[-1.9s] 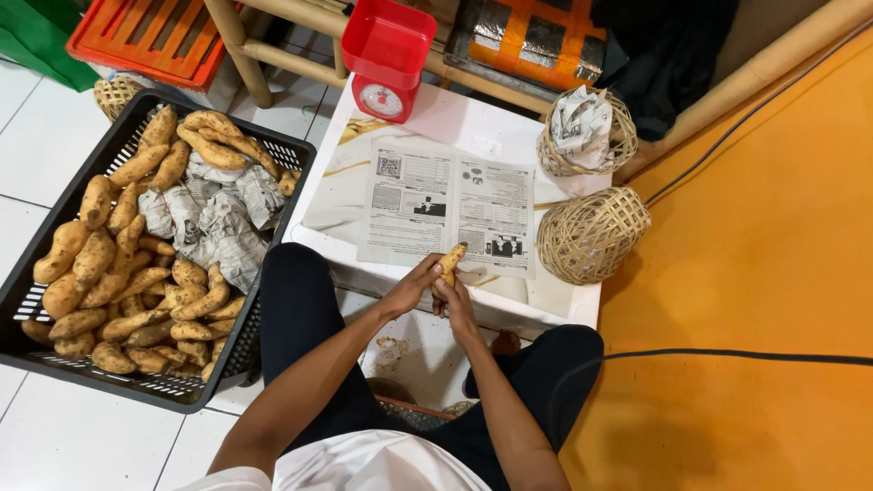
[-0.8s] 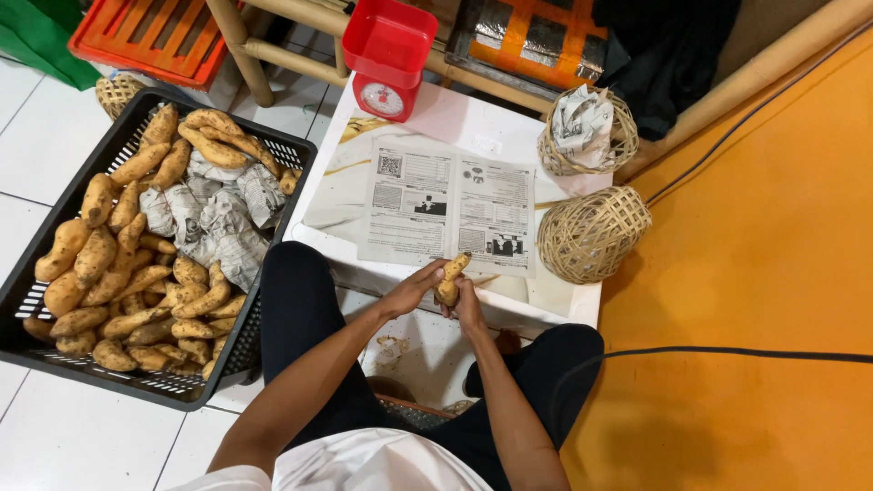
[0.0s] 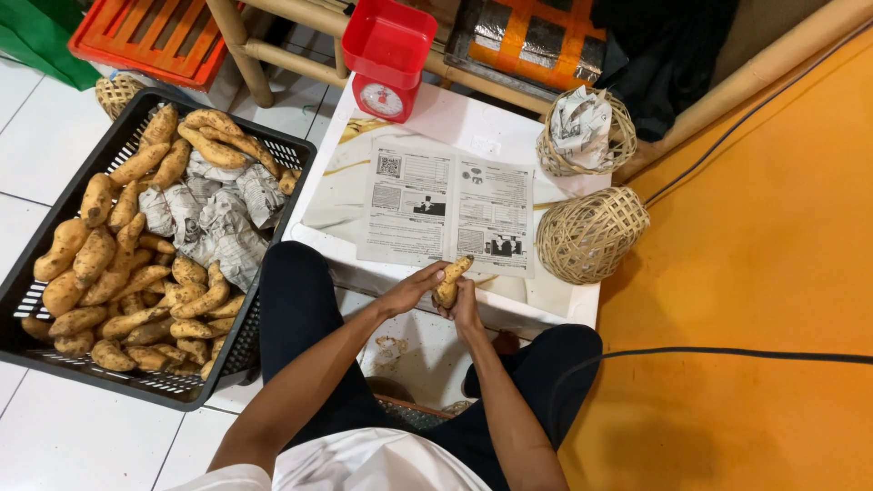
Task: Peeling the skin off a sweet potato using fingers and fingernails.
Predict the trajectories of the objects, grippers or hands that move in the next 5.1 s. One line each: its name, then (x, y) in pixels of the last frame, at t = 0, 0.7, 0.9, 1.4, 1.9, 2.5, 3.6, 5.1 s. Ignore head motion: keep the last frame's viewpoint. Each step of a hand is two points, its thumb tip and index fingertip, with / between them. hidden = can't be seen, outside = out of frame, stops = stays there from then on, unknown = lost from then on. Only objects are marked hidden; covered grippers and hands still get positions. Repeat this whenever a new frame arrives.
elongated tan sweet potato: (452, 280) (437, 264) (436, 267) (435, 264) (433, 263) (421, 258) (426, 262) (446, 279)
left hand: (444, 272)/(459, 270) (442, 266)/(449, 249) (438, 269)/(450, 253) (436, 270)/(443, 246) (445, 269)/(445, 249) (424, 242)/(429, 250) (422, 246)/(436, 254) (443, 266)/(446, 255)
right hand: (460, 275)/(439, 279) (437, 278)/(432, 269) (431, 283)/(432, 268) (425, 284)/(438, 267) (422, 284)/(442, 270) (415, 291)/(434, 255) (426, 279)/(435, 248) (454, 275)/(440, 267)

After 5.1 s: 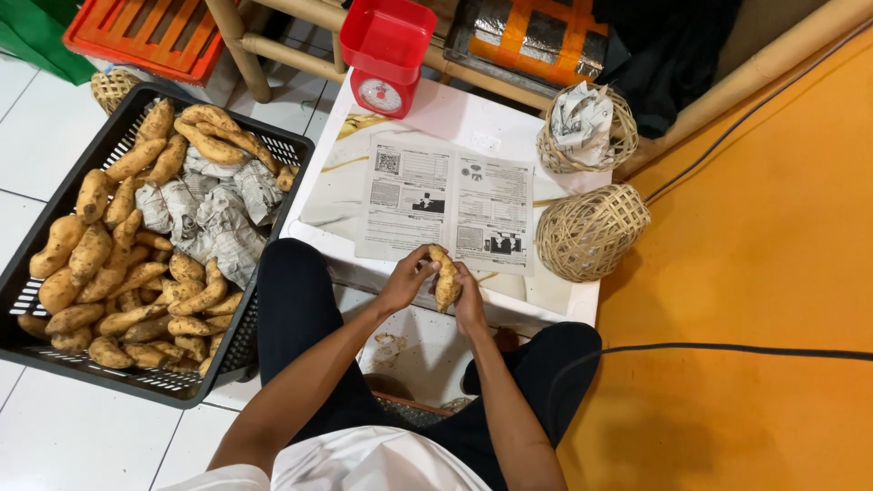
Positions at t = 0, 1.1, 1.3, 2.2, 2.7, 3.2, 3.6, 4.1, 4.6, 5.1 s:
elongated tan sweet potato: (445, 277) (441, 280) (441, 280) (440, 280) (437, 279) (423, 261) (427, 260) (424, 258) (414, 262) (430, 251)
left hand: (442, 264)/(445, 253) (444, 267)/(449, 255) (443, 266)/(449, 255) (442, 265)/(446, 250) (440, 261)/(442, 247) (415, 239)/(428, 230) (424, 244)/(434, 229) (424, 242)/(438, 242) (406, 232)/(421, 253) (445, 262)/(446, 243)
right hand: (453, 273)/(439, 265) (455, 281)/(443, 267) (454, 281)/(442, 265) (453, 279)/(440, 262) (450, 277)/(438, 257) (429, 281)/(424, 263) (432, 279)/(431, 261) (423, 283)/(429, 259) (409, 295)/(412, 271) (427, 281)/(439, 254)

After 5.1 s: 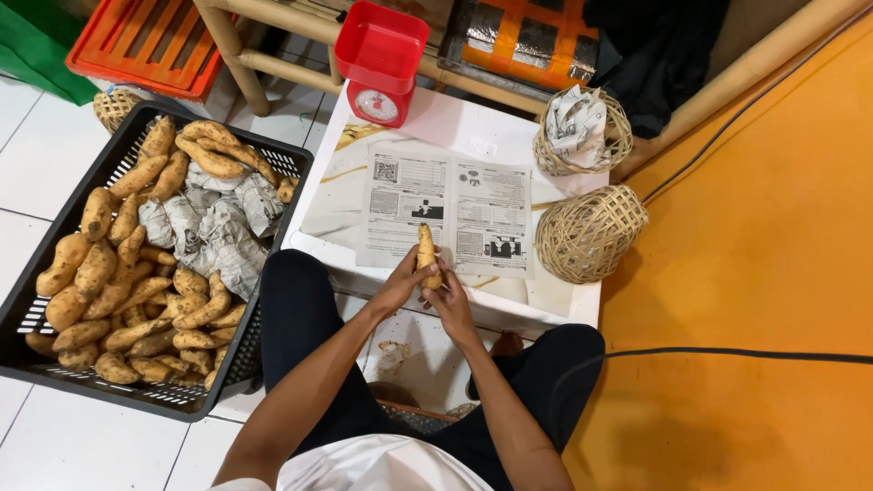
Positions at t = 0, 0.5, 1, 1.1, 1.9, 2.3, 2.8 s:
elongated tan sweet potato: (427, 258) (423, 272) (423, 274) stops
left hand: (441, 269)/(442, 250) (415, 245)/(439, 265) (415, 251)/(429, 260) (411, 250)/(424, 262) (408, 253)/(417, 260) (408, 253)/(418, 259) (409, 243)/(423, 249)
right hand: (425, 288)/(436, 261) (408, 302)/(423, 281) (408, 302)/(429, 280) (403, 307)/(424, 283) (404, 306)/(419, 282) stops

